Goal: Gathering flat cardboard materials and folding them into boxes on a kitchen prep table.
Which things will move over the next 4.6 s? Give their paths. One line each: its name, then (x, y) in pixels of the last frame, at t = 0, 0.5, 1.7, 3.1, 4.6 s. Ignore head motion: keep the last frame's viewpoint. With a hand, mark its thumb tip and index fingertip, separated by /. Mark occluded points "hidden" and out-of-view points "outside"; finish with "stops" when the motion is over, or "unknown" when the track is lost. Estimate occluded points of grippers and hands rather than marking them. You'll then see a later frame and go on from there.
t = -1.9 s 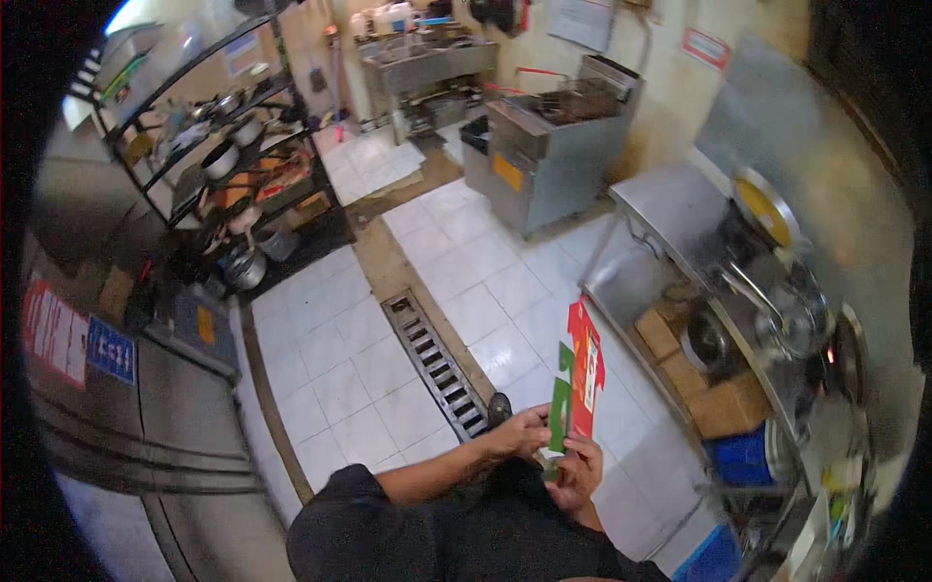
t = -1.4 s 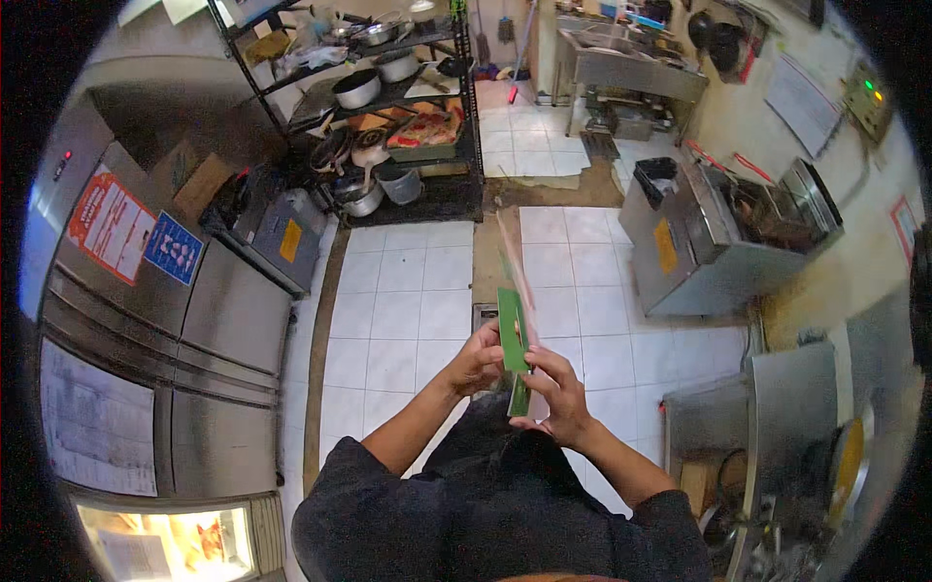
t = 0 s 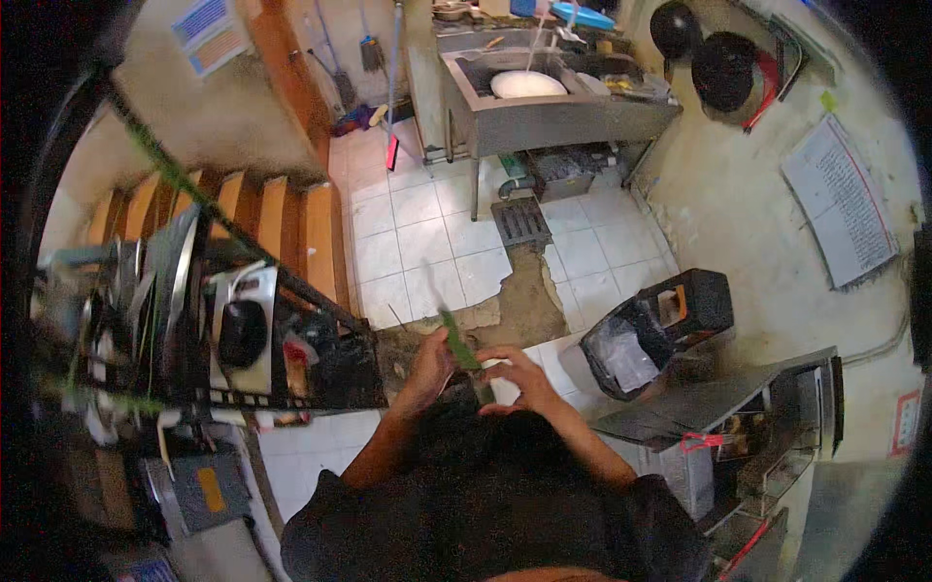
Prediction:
red and green cardboard food box: (456, 338) (556, 186) (627, 162) (612, 164) (458, 405)
blue plastic tray: (581, 16) (581, 16) (579, 16) (584, 3) (612, 300)
left hand: (441, 323)/(465, 322) (546, 186)/(556, 193) (560, 37)/(563, 40) (591, 17)/(586, 15) (632, 292)/(644, 285)
right hand: (480, 407)/(483, 376) (557, 212)/(566, 206) (635, 159)/(641, 175) (619, 163)/(620, 180) (431, 422)/(428, 438)

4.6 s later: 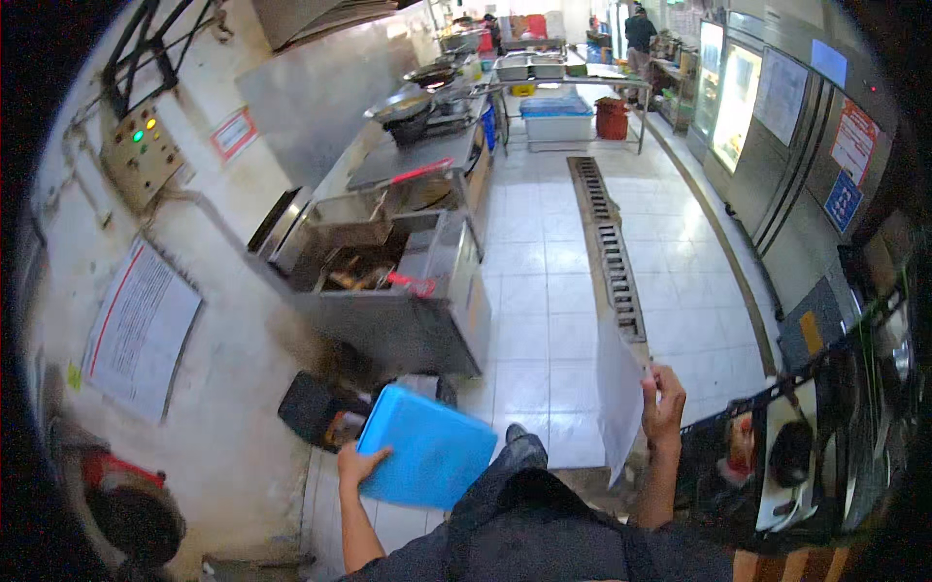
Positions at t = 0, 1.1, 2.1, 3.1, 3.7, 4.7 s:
red and green cardboard food box: (619, 396) (651, 179) (675, 116) (690, 104) (677, 81) (616, 57)
blue plastic tray: (425, 448) (534, 297) (613, 121) (613, 51) (589, 61) (585, 58)
left hand: (389, 453)/(371, 453) (529, 319)/(508, 331) (600, 131)/(596, 129) (603, 60)/(606, 58) (584, 69)/(585, 66) (610, 59)/(615, 65)
right hand: (649, 378)/(648, 372) (648, 170)/(653, 170) (680, 106)/(683, 116) (708, 91)/(706, 96) (688, 69)/(691, 76) (611, 58)/(615, 59)

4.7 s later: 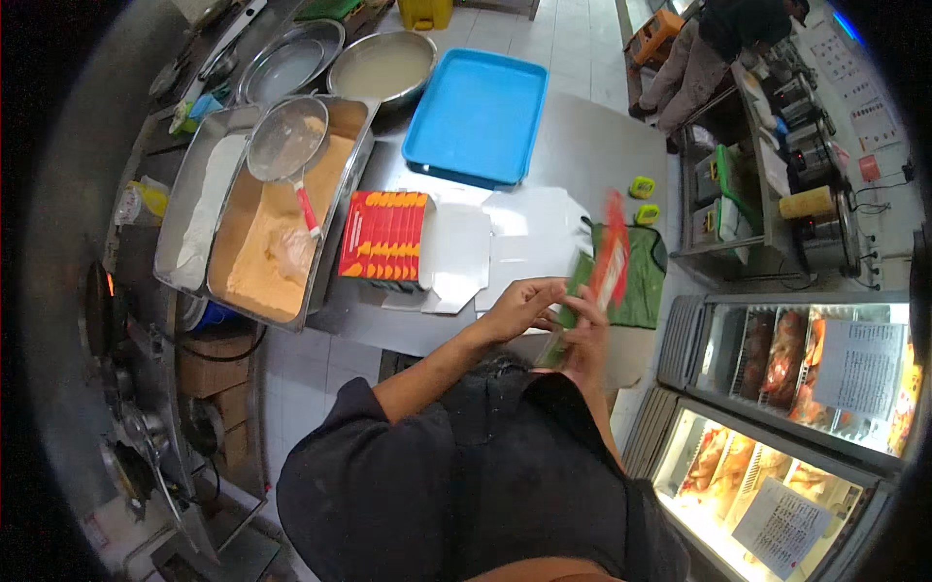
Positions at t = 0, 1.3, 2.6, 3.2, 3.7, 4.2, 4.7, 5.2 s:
red and green cardboard food box: (597, 279) (524, 287) (527, 281) (499, 279) (451, 256) (478, 245) (539, 332) (553, 351)
left hand: (556, 284)/(570, 289) (523, 313)/(539, 297) (489, 290)/(506, 290) (493, 295)/(503, 286) (476, 287)/(495, 275) (505, 305)/(510, 295) (509, 363)/(518, 354) (531, 353)/(527, 313)
right hand: (528, 369)/(563, 337) (578, 389)/(567, 332) (627, 328)/(585, 306) (502, 374)/(501, 359) (505, 367)/(498, 342) (515, 361)/(538, 302) (551, 308)/(560, 301) (564, 340)/(584, 330)

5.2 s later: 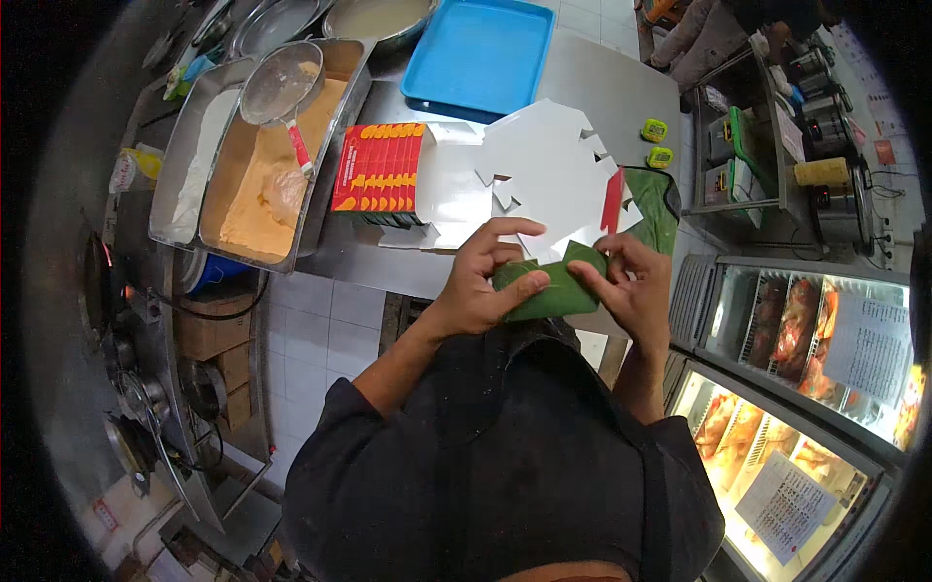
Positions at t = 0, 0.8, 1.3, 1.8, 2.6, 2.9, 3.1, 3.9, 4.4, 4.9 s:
red and green cardboard food box: (565, 276) (528, 230) (517, 328) (489, 343) (492, 365) (447, 313) (491, 325) (485, 267) (512, 259) (459, 193)
left hand: (540, 276)/(537, 231) (502, 272)/(485, 215) (519, 332)/(510, 322) (531, 303)/(524, 315) (512, 298)/(513, 295) (469, 315)/(453, 283) (475, 300)/(454, 260) (468, 333)/(465, 318) (512, 301)/(523, 254) (426, 187)/(379, 158)
right hand: (578, 266)/(599, 257) (646, 283)/(642, 238) (559, 308)/(581, 301) (540, 285)/(546, 275) (543, 295)/(557, 297) (552, 299)/(556, 300) (530, 324)/(549, 322) (542, 291)/(551, 305) (531, 282)/(546, 294) (497, 278)/(496, 227)

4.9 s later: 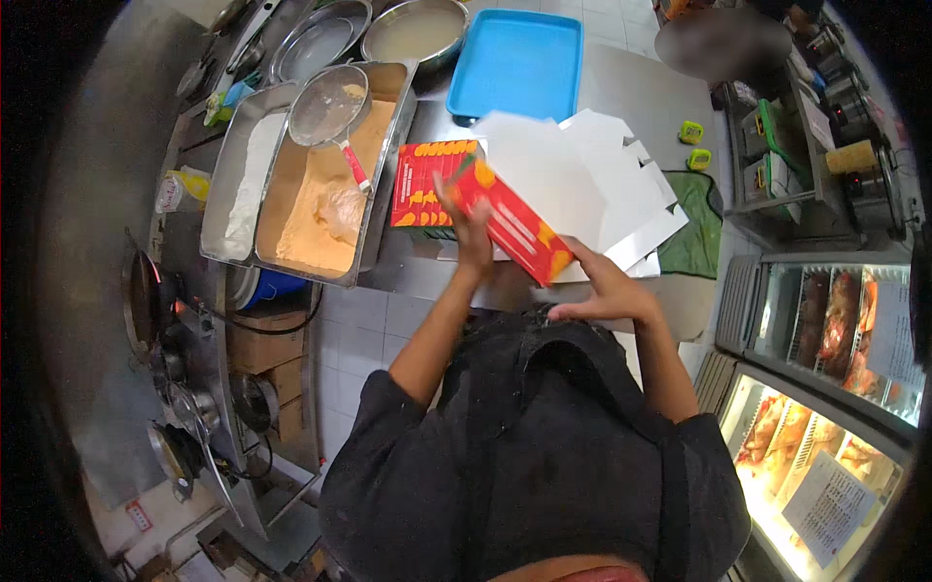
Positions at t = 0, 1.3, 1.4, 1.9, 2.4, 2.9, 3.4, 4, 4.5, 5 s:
red and green cardboard food box: (527, 204) (483, 188) (481, 189) (498, 205) stops
red and green cardboard food box: (623, 189) (623, 189) (623, 189) (623, 189) (621, 216) (644, 182) (597, 200) (578, 216) (591, 229) (557, 207)
left hand: (486, 201)/(437, 175) (479, 176)/(475, 145) (477, 178)/(471, 148) (476, 178)/(466, 149) (512, 172)/(480, 139) (585, 201)/(596, 190) (593, 230)/(591, 213) (605, 251)/(594, 222) (613, 265)/(618, 238) (625, 271)/(631, 246)
right hand: (558, 286)/(555, 237) (475, 170)/(494, 160) (474, 172)/(488, 157) (534, 209)/(568, 177) (679, 219)/(693, 220) (617, 278)/(628, 253) (680, 280)/(669, 249) (692, 293)/(675, 248) (673, 301)/(687, 259) (627, 274)/(638, 225)

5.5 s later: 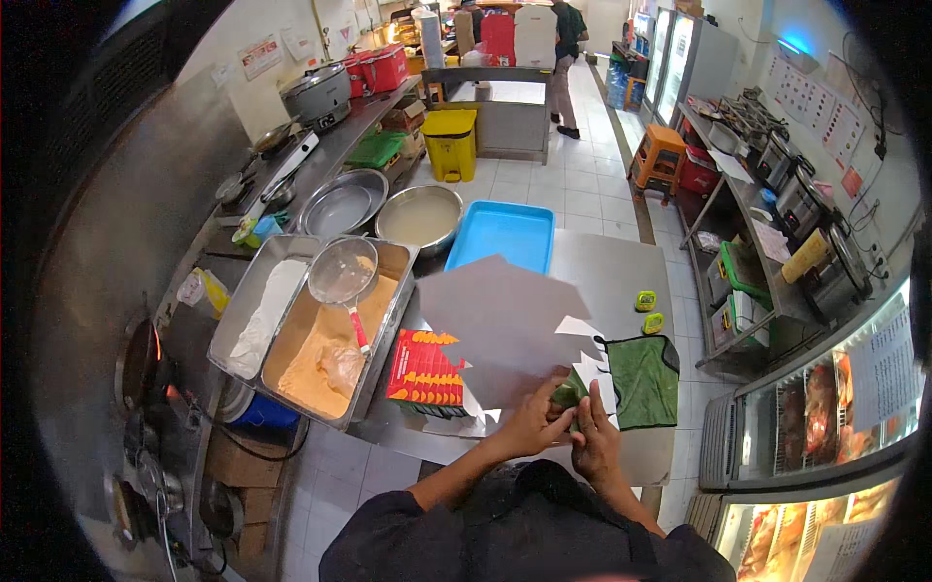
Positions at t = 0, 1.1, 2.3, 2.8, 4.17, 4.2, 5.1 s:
red and green cardboard food box: (513, 332) (545, 442) (556, 432) (546, 423) (528, 423) (530, 423) (541, 465)
left hand: (571, 415)/(571, 380) (539, 439)/(560, 434) (535, 444)/(524, 452) (527, 456)/(516, 456) (531, 467)/(541, 420) (533, 466)/(542, 418) (521, 486)/(513, 470)
right hand: (571, 431)/(583, 394) (574, 434)/(572, 397) (597, 425)/(608, 431) (538, 448)/(541, 435) (544, 473)/(544, 466) (546, 475)/(545, 467) (628, 418)/(630, 391)

